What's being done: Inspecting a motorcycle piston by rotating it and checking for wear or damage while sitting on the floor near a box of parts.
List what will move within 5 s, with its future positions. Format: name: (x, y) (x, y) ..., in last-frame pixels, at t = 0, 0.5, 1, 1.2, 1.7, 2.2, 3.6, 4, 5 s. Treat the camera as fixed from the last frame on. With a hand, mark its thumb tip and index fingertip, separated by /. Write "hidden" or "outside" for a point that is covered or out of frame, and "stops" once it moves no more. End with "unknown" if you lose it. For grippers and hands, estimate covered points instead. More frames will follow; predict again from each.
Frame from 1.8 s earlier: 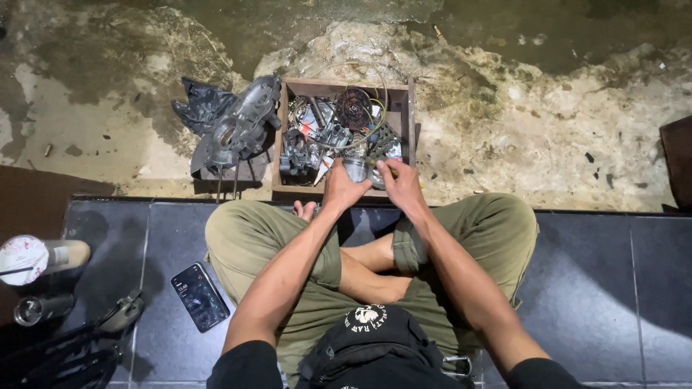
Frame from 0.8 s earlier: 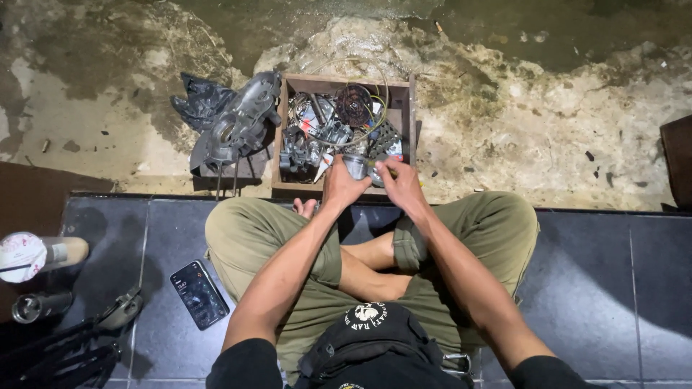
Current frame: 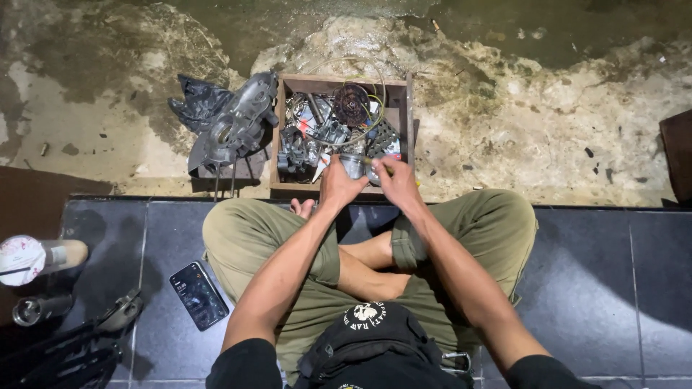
left hand: (367, 179)/(345, 161) (368, 180)/(345, 158) (370, 176)/(350, 161) (371, 177)/(349, 163) (370, 173)/(344, 160) (366, 171)/(352, 164) (369, 163)/(354, 162) (372, 172)/(351, 161) (370, 171)/(357, 164)

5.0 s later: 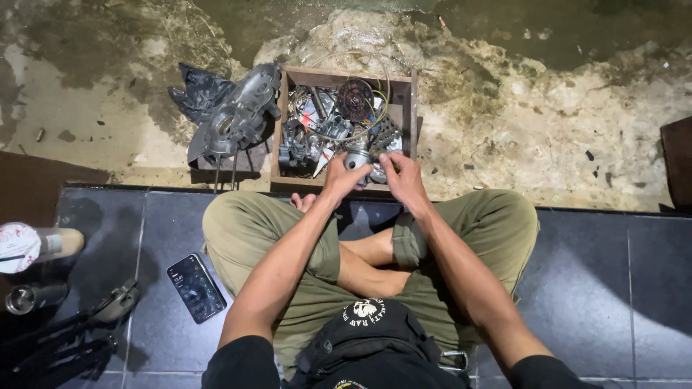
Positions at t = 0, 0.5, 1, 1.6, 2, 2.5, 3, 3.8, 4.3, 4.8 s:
left hand: (372, 169)/(359, 161) (384, 174)/(364, 161) (373, 168)/(363, 163) (374, 166)/(361, 162) (373, 166)/(364, 162) (373, 167)/(363, 163) (375, 167)/(364, 164) (375, 169)/(364, 162) (372, 159)/(365, 161) (350, 145)/(358, 164)

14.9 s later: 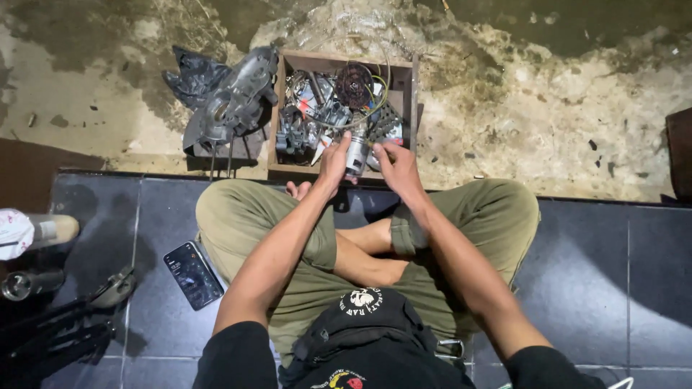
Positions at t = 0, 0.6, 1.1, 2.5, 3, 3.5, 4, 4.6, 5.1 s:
silver motorcycle piston: (356, 155) (363, 159) (362, 160) (368, 163) (368, 164) (374, 167) (373, 156) stops
yellow-handled utility knife: (387, 155) (418, 145) hidden (397, 170) (404, 166) stops
left hand: (357, 134)/(363, 152) (353, 138)/(361, 157) (354, 140)/(360, 155) (362, 139)/(368, 151) (365, 141)/(364, 152) (383, 144)/(370, 154) (372, 134)/(377, 148) stops
right hand: (377, 148)/(378, 163) (410, 130)/(415, 138) (515, 344)/(511, 348) (382, 162)/(380, 165) (392, 157)/(390, 162) (394, 154)/(390, 165) (393, 148)/(391, 161) (393, 147)/(392, 160) (390, 153)/(390, 168)

